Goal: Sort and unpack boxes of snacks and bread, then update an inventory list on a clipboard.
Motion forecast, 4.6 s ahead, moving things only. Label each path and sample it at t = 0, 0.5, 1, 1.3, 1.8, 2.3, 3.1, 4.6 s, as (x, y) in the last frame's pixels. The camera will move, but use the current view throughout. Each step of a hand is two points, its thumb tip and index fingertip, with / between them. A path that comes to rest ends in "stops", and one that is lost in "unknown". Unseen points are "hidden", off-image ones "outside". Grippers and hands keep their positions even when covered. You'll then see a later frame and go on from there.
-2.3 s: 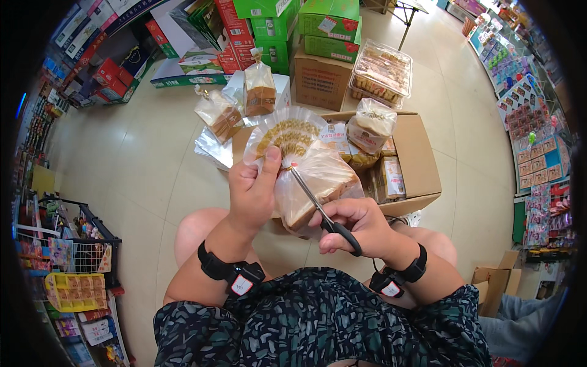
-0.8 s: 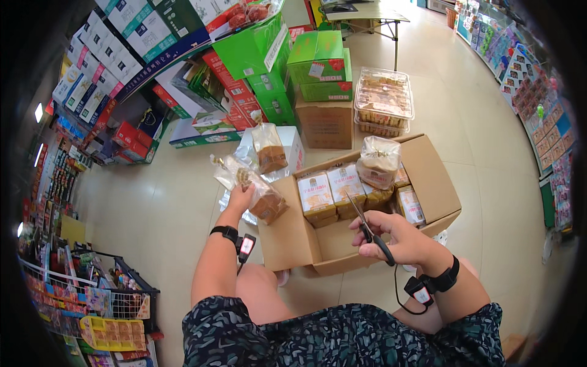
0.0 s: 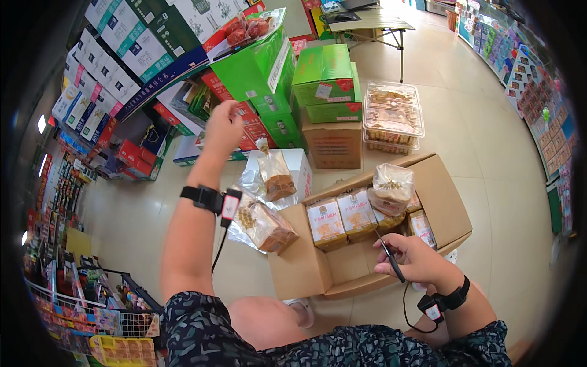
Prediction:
black-handled scissors: (389, 254) (461, 212) (492, 222) (496, 221) (489, 223) (478, 222) (403, 253) (387, 274)
bagged sliced bread with white label: (327, 223) (327, 223) (327, 223) (327, 223) (326, 224) (333, 238) (386, 279) (349, 294)
left hand: (236, 116)/(234, 103) (371, 249)/(373, 244) (418, 217)/(420, 213) (322, 181)/(320, 177) (314, 219)/(297, 215) (319, 210)/(305, 209) (349, 253)/(349, 254) (331, 261)/(331, 272)
right hand: (378, 269)/(380, 246) (447, 215)/(447, 207) (480, 222)/(480, 213) (484, 223)/(483, 214) (478, 225)/(476, 214) (464, 227)/(465, 215) (393, 271)/(399, 240) (374, 299)/(370, 279)

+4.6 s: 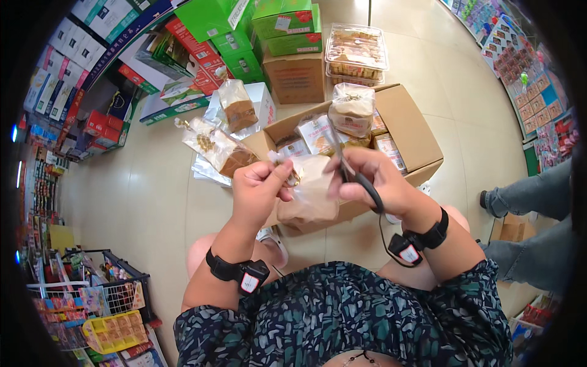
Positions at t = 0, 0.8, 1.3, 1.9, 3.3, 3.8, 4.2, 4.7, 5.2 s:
black-handled scissors: (348, 168) (327, 206) (343, 177) (341, 159) (392, 159) (407, 145) (411, 140) (420, 153) (410, 162)
bagged sliced bread with white label: (307, 191) (291, 186) (294, 183) (337, 199) (344, 174) (362, 165) (361, 170) stops
bagged sliced bread with white label: (293, 150) (293, 150) (293, 150) (293, 150) (293, 150) (293, 150) (293, 150) (293, 150) (300, 160)
left hand: (286, 164)/(288, 179) (270, 152)/(276, 170) (268, 151)/(274, 165) (311, 164)/(317, 167) (324, 149)/(324, 157) (373, 166)/(373, 169) (348, 160)/(350, 161) (292, 167)/(291, 163) (291, 152)/(279, 142)
right hand: (337, 196)/(331, 178) (326, 224)/(320, 221) (333, 207)/(332, 194) (327, 173)/(329, 156) (400, 177)/(392, 163) (411, 159)/(409, 146) (413, 158)/(414, 142) (420, 167)/(420, 150) (416, 173)/(413, 160)

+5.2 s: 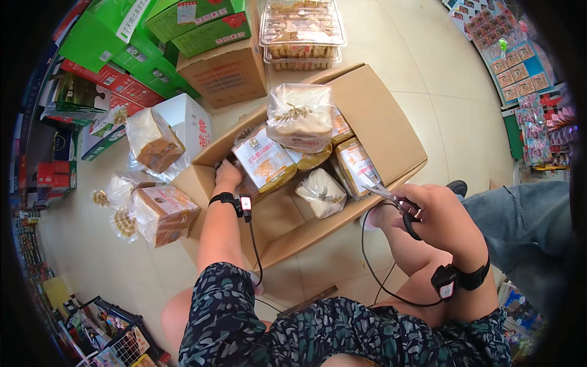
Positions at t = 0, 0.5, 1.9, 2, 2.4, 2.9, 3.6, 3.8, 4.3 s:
black-handled scissors: (397, 202) (383, 209) (313, 338) (314, 339) (316, 340) (307, 333) (308, 338) (308, 337) (301, 323)
bagged sliced bread with white label: (247, 186) (269, 221) hidden hidden hidden hidden hidden hidden hidden
left hand: (236, 168)/(221, 158) (250, 195)/(246, 195) (237, 288)/(235, 278) (242, 287)/(239, 277) (249, 288)/(246, 281) (241, 282)/(243, 275) (233, 288)/(236, 280) (235, 289)/(239, 281) (227, 287)/(227, 277)
right hand: (406, 218)/(401, 199) (399, 222)/(391, 204) (318, 361)/(315, 343) (320, 362)/(317, 344) (321, 363)/(320, 343) (313, 354)/(306, 336) (314, 360)/(306, 340) (312, 357)/(306, 340) (307, 340)/(311, 324)

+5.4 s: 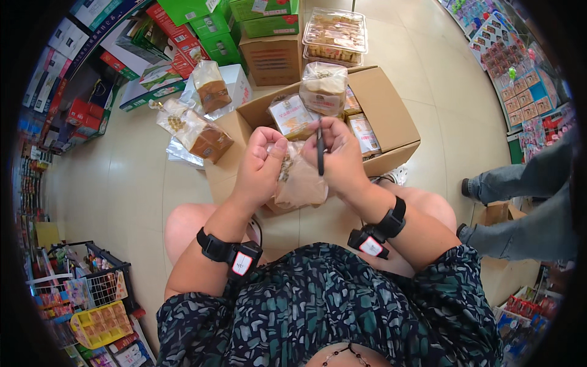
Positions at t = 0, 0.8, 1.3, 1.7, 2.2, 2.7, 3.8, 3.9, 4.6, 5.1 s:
black-handled scissors: (320, 145) (356, 142) (363, 139) (379, 141) (375, 143) (369, 147) (319, 185) (318, 178) (315, 172) (307, 182)
bagged sliced bread with white label: (298, 177) (310, 155) (316, 161) (305, 162) (314, 153) stops
bagged sliced bread with white label: (293, 117) (293, 117) (293, 117) (293, 117) (293, 117) (302, 135) (292, 181) (288, 163) (273, 179) (285, 147)
left hand: (282, 141)/(283, 142) (273, 132)/(273, 129) (283, 152)/(287, 155) (280, 159)/(267, 158) (272, 147)/(269, 145) (289, 115)/(279, 121) (261, 146)/(277, 144) (259, 152)/(277, 143) (270, 154)/(264, 162) (253, 130)/(259, 149)
right hand: (304, 145)/(309, 128) (361, 158)/(351, 144) (369, 154)/(364, 134) (385, 156)/(378, 141) (383, 155)/(377, 141) (379, 156)/(375, 144) (319, 207)/(311, 202) (318, 200)/(308, 195) (313, 195)/(300, 182) (303, 199)/(300, 199)

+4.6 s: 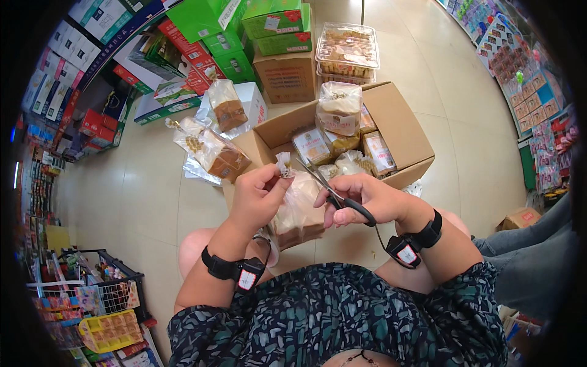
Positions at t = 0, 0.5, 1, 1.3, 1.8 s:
black-handled scissors: (336, 197) (328, 206) (330, 207) (326, 207) (339, 179)
bagged sliced bread with white label: (297, 208) (309, 179) (303, 191) (309, 184) (301, 183)
left hand: (290, 178)/(285, 185) (274, 155)/(280, 173) (276, 158)/(284, 176) (273, 156)/(285, 171) (269, 157)/(278, 171)
right hand: (334, 221)/(321, 207) (324, 223)/(320, 222) (324, 223)/(324, 225) (319, 226)/(320, 223) (320, 200)/(329, 175)

